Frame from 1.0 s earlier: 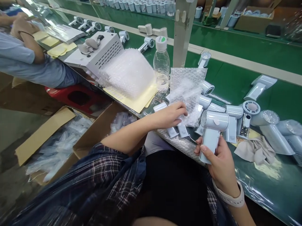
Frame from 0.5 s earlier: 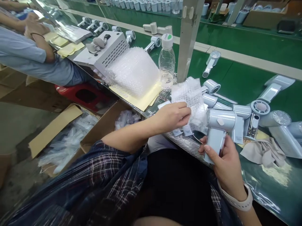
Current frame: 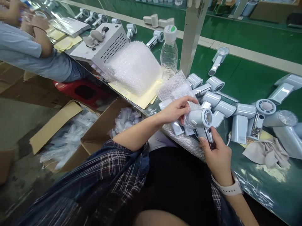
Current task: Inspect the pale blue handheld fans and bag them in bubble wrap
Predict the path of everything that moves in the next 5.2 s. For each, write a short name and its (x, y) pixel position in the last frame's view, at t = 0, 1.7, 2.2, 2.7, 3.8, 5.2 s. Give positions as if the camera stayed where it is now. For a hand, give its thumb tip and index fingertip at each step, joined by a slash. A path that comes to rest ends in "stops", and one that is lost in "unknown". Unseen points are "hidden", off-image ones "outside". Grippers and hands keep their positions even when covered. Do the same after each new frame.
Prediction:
pale blue handheld fan: (218, 60) (232, 53) (246, 98) (229, 118) (218, 126) (197, 122)
clear bubble wrap bag: (135, 66) (135, 66) (135, 66) (135, 66) (131, 64) (169, 92)
left hand: (158, 112)/(164, 106) (77, 118)/(80, 109) (163, 116)/(166, 104) (196, 122)/(183, 110) (109, 90)/(106, 91) (154, 108)/(157, 101)
right hand: (166, 139)/(173, 130) (190, 63)/(198, 64) (211, 140)/(233, 112) (174, 157)/(199, 142) (194, 139)/(170, 128) (160, 139)/(168, 126)

